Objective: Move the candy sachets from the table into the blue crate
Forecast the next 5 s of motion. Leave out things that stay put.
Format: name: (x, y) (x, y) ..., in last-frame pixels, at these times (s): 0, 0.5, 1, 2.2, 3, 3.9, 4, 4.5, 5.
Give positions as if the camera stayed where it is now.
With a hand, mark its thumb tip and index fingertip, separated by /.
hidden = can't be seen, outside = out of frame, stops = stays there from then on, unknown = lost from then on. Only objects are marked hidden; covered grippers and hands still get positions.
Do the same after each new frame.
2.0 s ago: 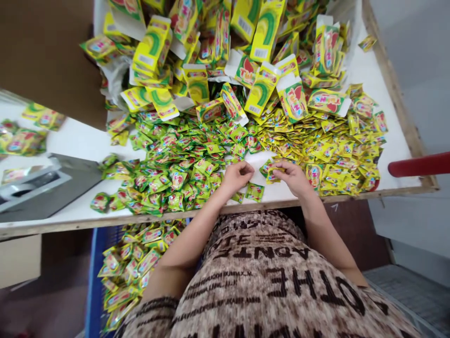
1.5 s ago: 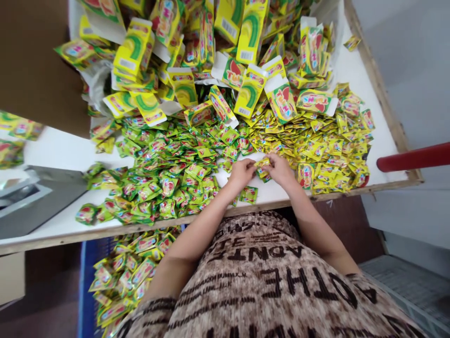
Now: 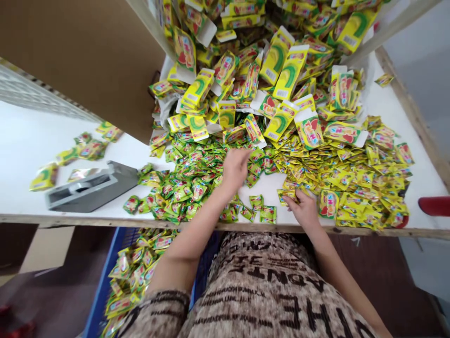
yellow watermelon candy box: (255, 131) (270, 150) (275, 201) (275, 207) (278, 201) (279, 201) (279, 201) (244, 219) hidden
small bunch of candy sachets: (287, 193) (313, 190) (284, 192) (280, 203) hidden hidden hidden hidden hidden
small bunch of candy sachets: hidden hidden hidden hidden hidden hidden hidden (296, 171) (276, 206)
left hand: (253, 160)/(258, 155) (267, 157)/(268, 152) (277, 200)/(277, 195) (283, 209)/(277, 199) (277, 200)/(280, 194) (279, 204)/(280, 197) (279, 206)/(281, 198) (250, 212)/(253, 205) (187, 259)/(181, 257)
right hand: (283, 197)/(293, 204) (302, 191)/(305, 185) (287, 193)/(283, 191) (282, 207)/(283, 206) (284, 198)/(282, 195) (285, 201)/(283, 198) (285, 204)/(282, 201) (297, 175)/(293, 167) (274, 210)/(271, 205)

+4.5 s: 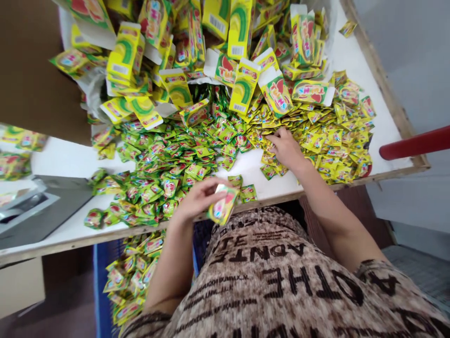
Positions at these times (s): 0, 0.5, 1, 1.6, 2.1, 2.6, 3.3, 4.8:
yellow watermelon candy box: (305, 169) (305, 169) (305, 169) (311, 168) (265, 170) (261, 181) (255, 189) (170, 264)
small bunch of candy sachets: (270, 143) (255, 183) (238, 182) (299, 193) (281, 157) (265, 168) hidden hidden
left hand: (226, 195)/(230, 187) (177, 255)/(171, 255) (230, 191)/(232, 186) (306, 173)/(318, 175) (268, 179)/(261, 168) (267, 185)/(258, 180) (253, 185)/(257, 182) (173, 253)/(176, 243)
right hand: (271, 147)/(266, 139) (254, 187)/(251, 183) (246, 198)/(241, 187) (295, 193)/(297, 188) (279, 159)/(282, 156) (266, 171)/(261, 166) (259, 184)/(258, 183) (270, 156)/(275, 149)

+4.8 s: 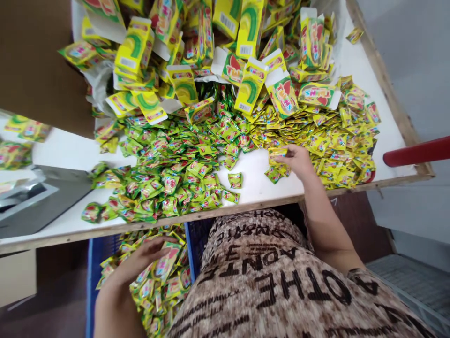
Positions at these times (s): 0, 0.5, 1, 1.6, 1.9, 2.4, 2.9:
yellow watermelon candy box: (250, 87) (250, 87) (250, 87) (261, 152) (258, 168) (259, 175) (261, 181)
small bunch of candy sachets: (278, 155) (258, 177) (256, 176) (297, 158) (279, 155) (276, 163) (273, 170)
right hand: (274, 157)/(279, 150) (262, 182)/(256, 171) (258, 180)/(254, 172) (288, 160)/(293, 152) (271, 154)/(273, 149) unknown

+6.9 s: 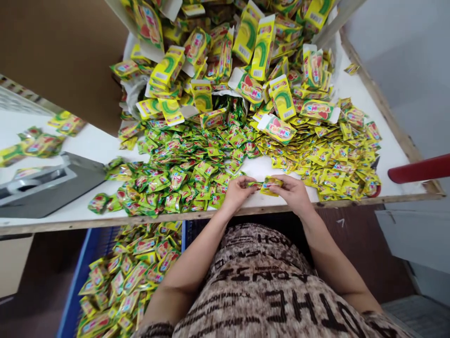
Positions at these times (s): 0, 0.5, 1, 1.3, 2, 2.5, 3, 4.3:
yellow watermelon candy box: (277, 129) (277, 129) (277, 129) (277, 129) (281, 148) (265, 193) stops
small bunch of candy sachets: (266, 185) (264, 185) (259, 183) (264, 183) (292, 179) (283, 173) (271, 182) hidden
left hand: (259, 188)/(256, 182) (259, 186)/(256, 184) (260, 186)/(258, 183) (261, 187)/(264, 179) (275, 149)/(269, 148) (265, 187)/(267, 186) (273, 195)/(270, 183) (264, 182)/(263, 174)
right hand: (270, 186)/(268, 179) (265, 186)/(270, 180) (257, 184)/(262, 178) (262, 183)/(265, 184) (293, 178)/(292, 175) (281, 177)/(279, 172) (272, 183)/(266, 181) (269, 183)/(268, 179)

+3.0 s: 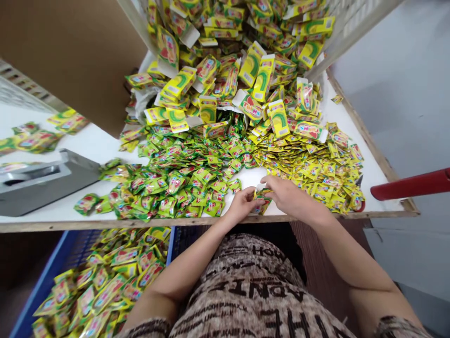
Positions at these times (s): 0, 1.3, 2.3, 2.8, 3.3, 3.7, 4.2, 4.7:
yellow watermelon candy box: (259, 201) (259, 201) (182, 245) hidden hidden hidden hidden hidden
yellow watermelon candy box: (214, 131) (214, 131) (214, 131) (214, 131) (214, 131) (215, 127) (245, 188) (253, 195)
small bunch of candy sachets: hidden hidden (274, 176) (235, 187) (246, 213) (254, 211) (271, 169) (271, 184)
left hand: (267, 203)/(264, 192) (259, 191)/(258, 184) (190, 234)/(194, 225) (107, 288)/(98, 293) unknown
right hand: (266, 192)/(261, 190) (263, 192)/(262, 189) (274, 180)/(272, 178) (241, 190)/(237, 185) (248, 212)/(245, 209) (254, 213)/(251, 210) (271, 171)/(272, 166) (268, 185)/(267, 179)

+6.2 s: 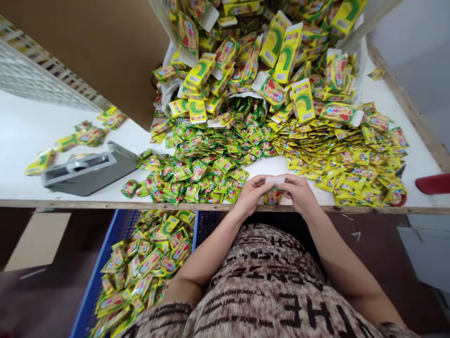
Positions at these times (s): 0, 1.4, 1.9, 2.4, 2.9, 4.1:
yellow watermelon candy box: (274, 191) (274, 192) (163, 246) hidden hidden hidden
yellow watermelon candy box: (221, 120) (221, 120) (221, 120) (221, 120) (253, 152) (278, 181)
small bunch of candy sachets: hidden hidden (261, 142) (256, 150) (300, 179) (291, 166)
left hand: (272, 186)/(272, 179) (278, 192)/(278, 182) (168, 234)/(167, 231) (170, 161)/(171, 156) (246, 143)/(244, 146) (283, 194)/(272, 176)
right hand: (276, 185)/(276, 182) (286, 180)/(283, 177) (264, 145)/(258, 143) (260, 154)/(253, 146) (302, 181)/(302, 174) (291, 171)/(287, 161)

